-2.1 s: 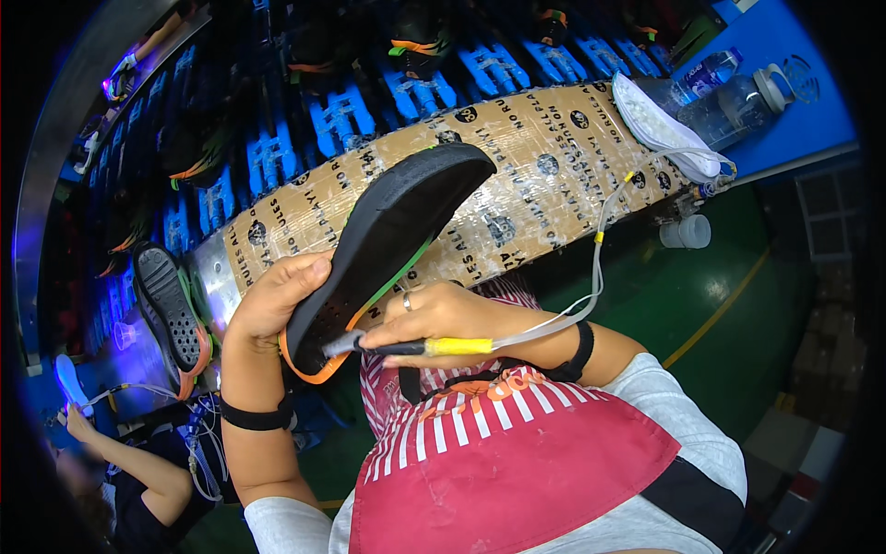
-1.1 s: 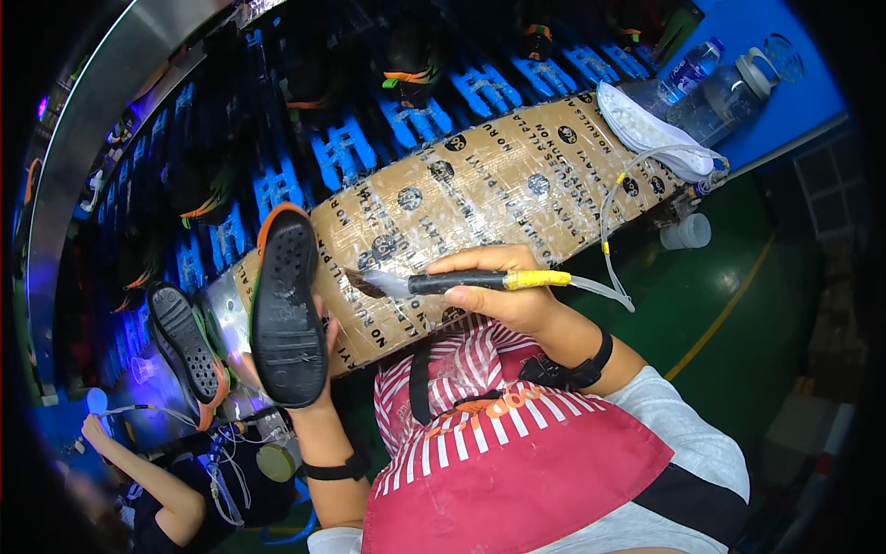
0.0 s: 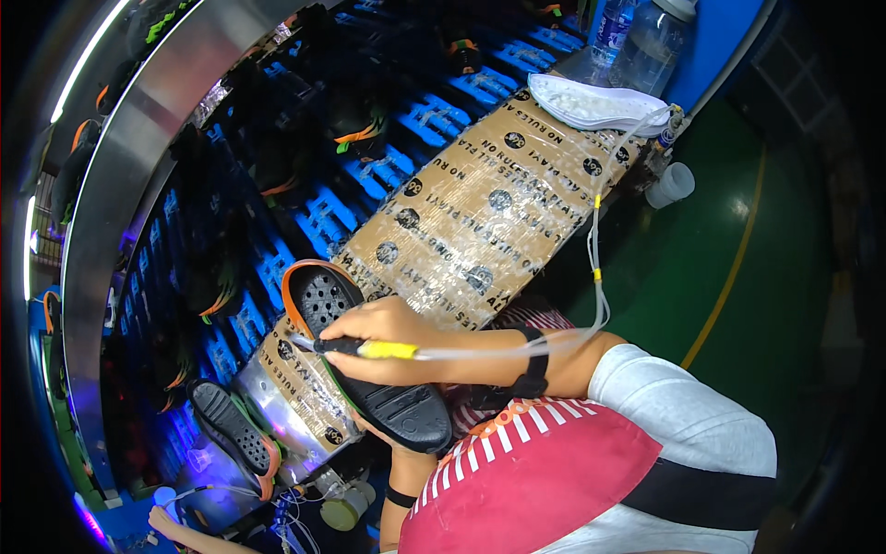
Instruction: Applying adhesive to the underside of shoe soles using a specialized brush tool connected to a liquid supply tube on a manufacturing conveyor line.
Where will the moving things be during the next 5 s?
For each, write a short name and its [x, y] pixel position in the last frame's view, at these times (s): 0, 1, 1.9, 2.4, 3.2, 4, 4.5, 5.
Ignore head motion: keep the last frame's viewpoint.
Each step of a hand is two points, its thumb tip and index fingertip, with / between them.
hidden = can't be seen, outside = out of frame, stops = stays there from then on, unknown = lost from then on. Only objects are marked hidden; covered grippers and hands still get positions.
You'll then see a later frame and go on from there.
glue brush with yellow-taped handle and tube: [353, 346] [352, 379] [350, 395] [381, 427] [412, 430] [432, 436] [445, 429] [420, 387]
black sole with orange and green trim: hidden hidden hidden [291, 354] [266, 365] [375, 340] [383, 364] [383, 360]
right hand: [336, 356]/[333, 336] [346, 392]/[335, 370] [351, 397]/[339, 376] [374, 442]/[354, 424] [411, 450]/[386, 436] [439, 431]/[406, 439] [447, 424]/[422, 431] [415, 406]/[395, 391]

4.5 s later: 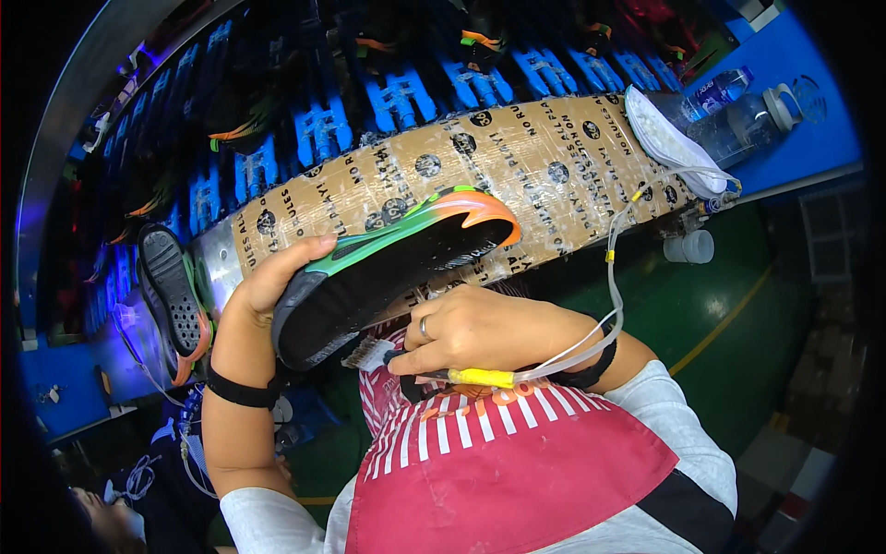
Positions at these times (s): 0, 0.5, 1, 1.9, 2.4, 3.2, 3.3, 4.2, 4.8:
glue brush with yellow-taped handle and tube: [429, 370] [423, 313] [441, 253] [464, 192] [455, 161] [431, 164] [432, 161] [530, 178] [525, 156]
black sole with orange and green trim: [385, 273] [383, 270] [370, 255] [158, 301] hidden hidden hidden hidden hidden
left hand: [327, 235]/[358, 244] [315, 252]/[349, 251] [315, 260]/[365, 246] [123, 449]/[93, 398] unknown
right hand: [433, 366]/[403, 364] [407, 333]/[395, 307] [423, 265]/[413, 237] [454, 203]/[450, 179] [441, 172]/[435, 153] [417, 177]/[413, 158] [418, 172]/[414, 154] [522, 185]/[512, 164] [522, 155]/[509, 134]

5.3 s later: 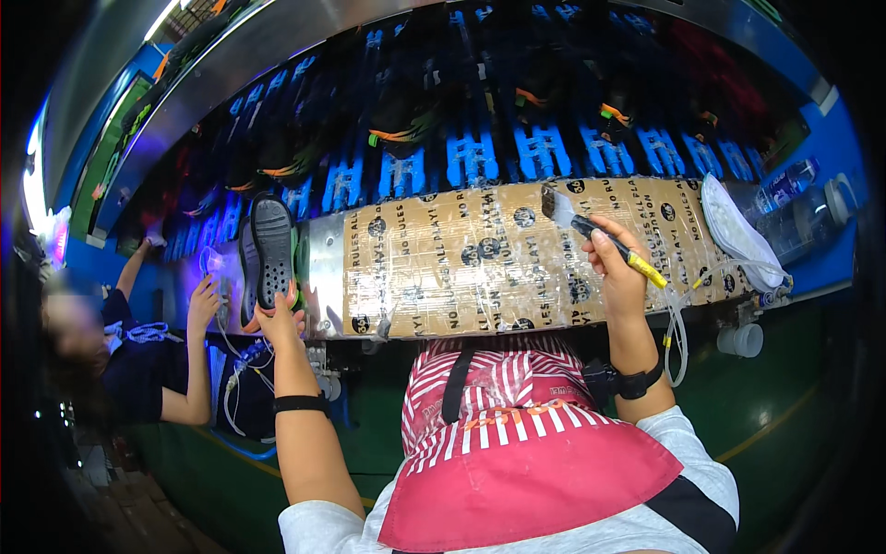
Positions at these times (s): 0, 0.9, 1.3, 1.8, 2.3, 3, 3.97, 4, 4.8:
glue brush with yellow-taped handle and tube: [602, 235] [556, 265] [535, 285] [421, 325] [421, 377] [428, 382] [455, 387] [459, 388] [467, 378]
black sole with orange and green trim: [274, 255] [336, 303] [365, 286] [443, 271] [408, 273] [382, 256] [379, 240] [384, 241] [464, 278]
left hand: [280, 293]/[263, 298] [314, 343]/[350, 313] [350, 317]/[405, 302] [417, 332]/[455, 315] [384, 349]/[395, 310] [358, 307]/[409, 279] [330, 295]/[388, 270] [331, 294]/[388, 271] [397, 289]/[424, 285]
right hand: [597, 233]/[593, 219] [546, 269]/[539, 249] [516, 289]/[506, 269] [427, 319]/[415, 289] [413, 370]/[399, 347] [418, 371]/[411, 353] [443, 395]/[425, 373] [446, 401]/[426, 380] [454, 381]/[433, 373]

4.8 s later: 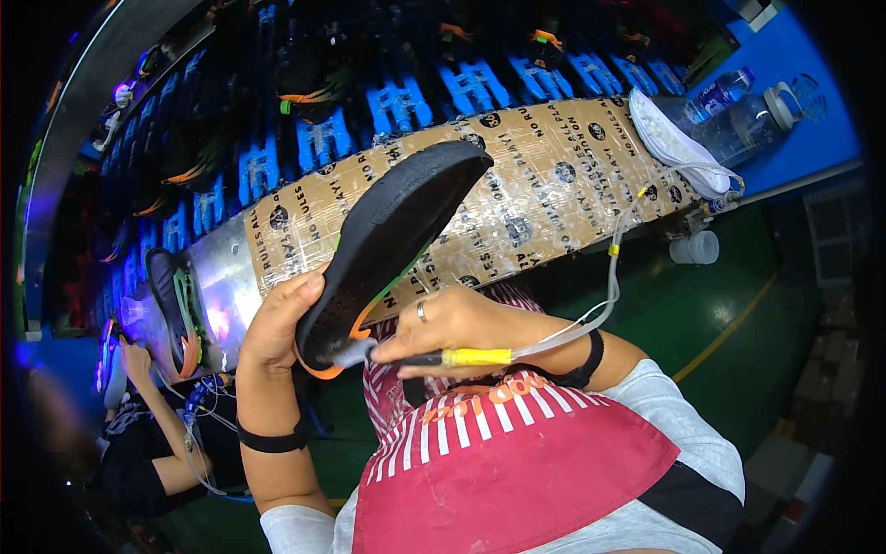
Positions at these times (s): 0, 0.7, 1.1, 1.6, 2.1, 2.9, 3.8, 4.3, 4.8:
glue brush with yellow-taped handle and tube: [419, 357] [436, 323] [480, 238] [411, 259] [351, 277] [344, 342] [371, 373] [402, 383] [411, 381]
black sole with orange and green trim: [381, 249] [308, 222] [323, 301] [353, 298] [347, 293] [321, 265] [257, 262] [235, 276] [261, 239]
left hand: [315, 279]/[346, 264] [279, 262]/[309, 244] [260, 315]/[304, 269] [313, 311]/[360, 270] [316, 310]/[352, 269] [306, 303]/[335, 261] [253, 299]/[295, 236] [232, 342]/[274, 248] [213, 311]/[287, 234]
right hand: [407, 363]/[381, 362] [423, 348]/[403, 326] [460, 251]/[448, 221] [377, 269]/[373, 242] [337, 285]/[336, 257] [342, 345]/[324, 319] [356, 374]/[339, 349] [394, 401]/[359, 387] [405, 381]/[381, 378]

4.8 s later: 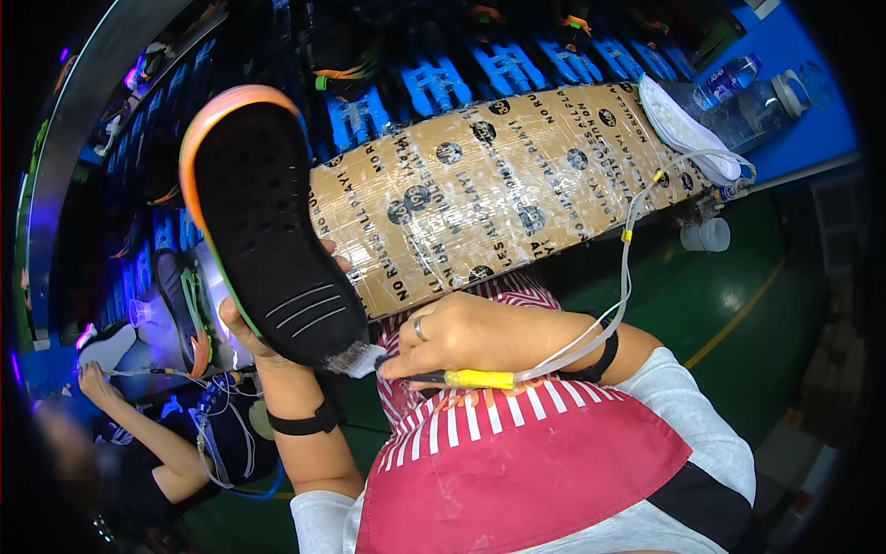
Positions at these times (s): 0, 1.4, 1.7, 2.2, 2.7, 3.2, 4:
glue brush with yellow-taped handle and tube: [422, 374] [463, 232] [422, 280] [473, 203] [445, 181] [441, 142] [475, 171]
black sole with orange and green trim: [266, 233] [380, 280] [358, 271] [271, 257] [49, 320] hidden hidden
left hand: [218, 308]/[292, 227] [336, 276]/[374, 269] [308, 273]/[359, 259] [277, 326]/[220, 314] [93, 464]/[79, 435] unknown
right hand: [416, 374]/[391, 371] [442, 244]/[435, 226] [412, 287]/[399, 259] [458, 215]/[452, 192] [434, 193]/[424, 170] [423, 154]/[419, 135] [458, 182]/[449, 159]

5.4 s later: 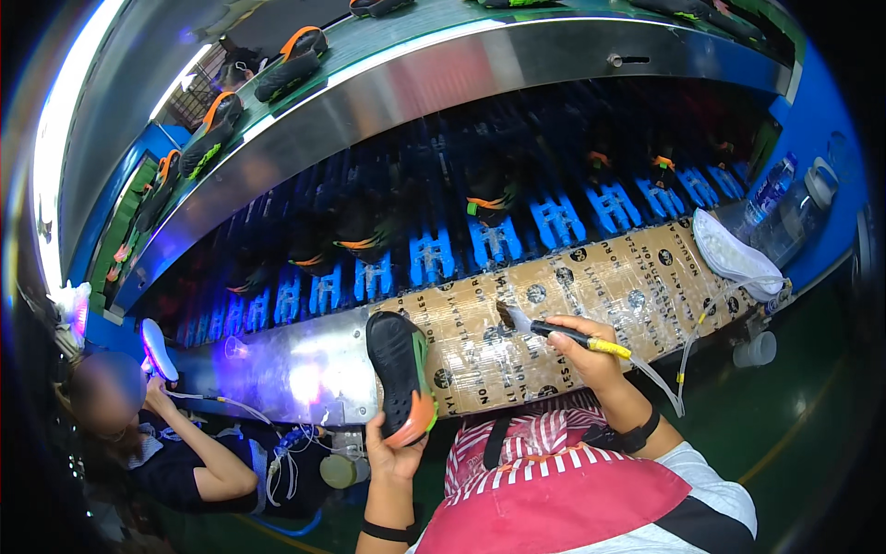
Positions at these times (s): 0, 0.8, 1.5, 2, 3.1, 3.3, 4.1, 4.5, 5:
glue brush with yellow-taped handle and tube: [563, 334] [513, 377] [462, 394] [461, 450] [482, 441] [482, 432] [492, 444] [493, 439] [497, 406]
black sole with orange and green trim: [400, 377] [436, 365] [437, 365] [403, 342] [364, 323] [379, 315] [472, 343] [479, 357] [474, 345]
left hand: [384, 412]/[399, 397] [420, 386]/[459, 366] [426, 390]/[458, 370] [405, 385]/[440, 357] [361, 369]/[404, 331] [362, 367]/[403, 339] [420, 361]/[443, 347] [434, 362]/[451, 351] [433, 354]/[453, 343]
right hand: [552, 340]/[548, 322] [497, 389]/[489, 365] [456, 394]/[449, 371] [457, 443]/[440, 429] [470, 458]/[453, 441] [469, 445]/[456, 428] [485, 448]/[466, 441] [492, 437]/[466, 438] [478, 423]/[470, 403]

